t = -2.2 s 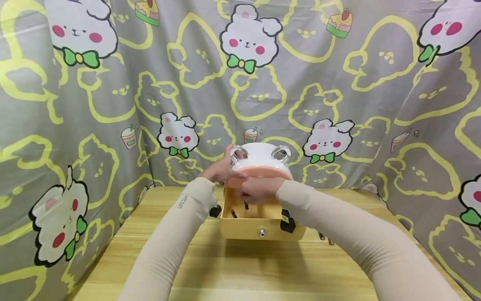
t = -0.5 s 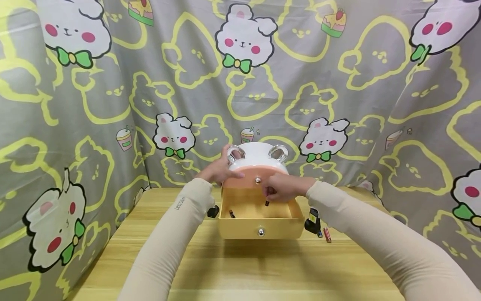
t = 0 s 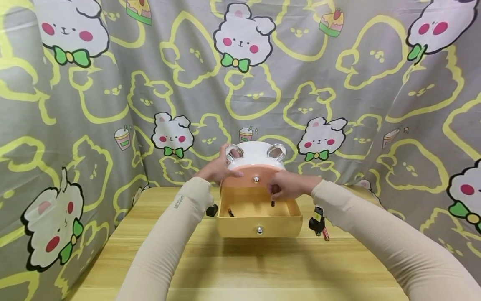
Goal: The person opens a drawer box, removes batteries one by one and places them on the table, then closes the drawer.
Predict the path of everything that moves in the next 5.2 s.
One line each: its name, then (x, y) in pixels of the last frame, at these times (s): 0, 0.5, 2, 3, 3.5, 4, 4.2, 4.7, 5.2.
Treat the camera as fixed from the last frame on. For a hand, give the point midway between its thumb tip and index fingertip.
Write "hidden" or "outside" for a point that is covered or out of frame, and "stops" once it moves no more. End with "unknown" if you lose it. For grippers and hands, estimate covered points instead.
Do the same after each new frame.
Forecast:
black and gold battery: (273, 201) (282, 196) hidden hidden (317, 211) (324, 218) (327, 222) (330, 228) (332, 232)
right hand: (273, 199) (283, 192) (300, 189) (309, 199) (316, 209) (323, 215) (326, 218) (331, 225) (332, 229)

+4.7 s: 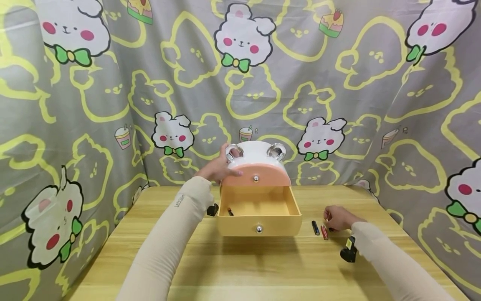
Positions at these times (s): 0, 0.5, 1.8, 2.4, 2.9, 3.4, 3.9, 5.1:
right hand: (330, 224) (332, 229) (333, 230) (332, 229) (331, 218) (315, 204) (304, 193) (274, 193)

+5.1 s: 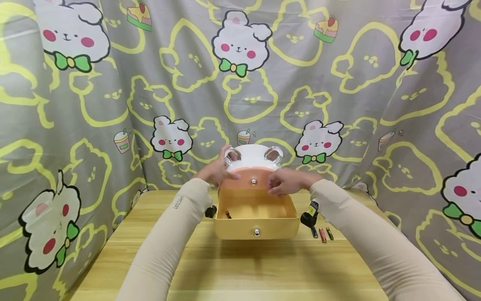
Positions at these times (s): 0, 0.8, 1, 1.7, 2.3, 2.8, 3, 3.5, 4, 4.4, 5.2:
right hand: (271, 195) (257, 203) (253, 205) (248, 209) (241, 214) (236, 214) (236, 214) (235, 217) (237, 219) (237, 219) (240, 209)

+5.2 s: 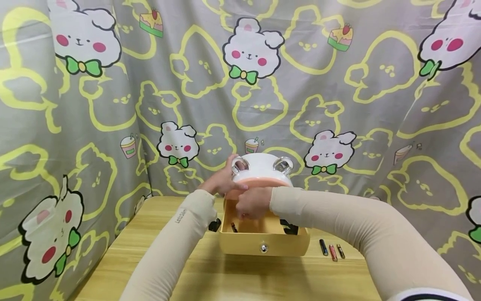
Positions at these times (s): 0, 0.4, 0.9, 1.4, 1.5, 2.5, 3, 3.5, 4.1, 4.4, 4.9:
black and gold battery: (234, 228) (234, 228) (234, 228) (236, 228) (236, 228) (239, 224) (241, 217) (242, 209) (244, 209) (245, 210) (252, 208)
right hand: (247, 221) (237, 223) (233, 232) (236, 233) (240, 231) (243, 225) (243, 216) (243, 210) (243, 207) (245, 212) (250, 210)

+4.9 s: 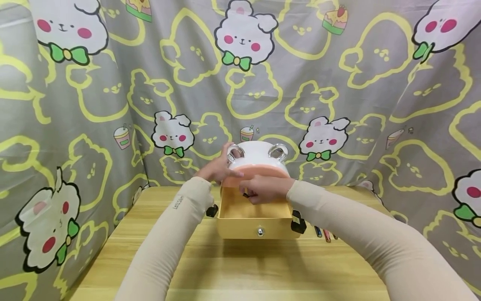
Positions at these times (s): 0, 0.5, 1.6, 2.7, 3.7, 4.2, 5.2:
black and gold battery: (247, 196) (255, 194) (270, 192) (286, 188) (304, 189) (307, 192) (313, 198)
right hand: (246, 199) (254, 196) (269, 193) (285, 189) (302, 192) (306, 194) (315, 201)

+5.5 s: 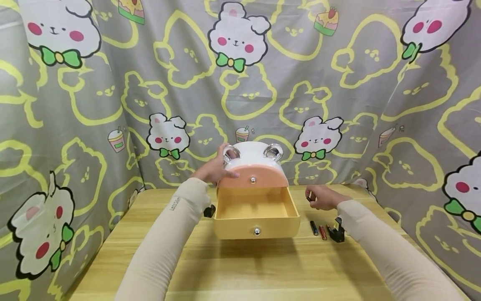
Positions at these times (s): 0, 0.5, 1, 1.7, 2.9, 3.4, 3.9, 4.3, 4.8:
black and gold battery: (309, 199) (311, 203) (313, 207) (313, 213) (312, 217) (312, 215) (312, 211) (311, 206) (312, 207)
right hand: (311, 203) (312, 207) (315, 212) (314, 218) (315, 220) (314, 215) (314, 216) (313, 211) (314, 210)

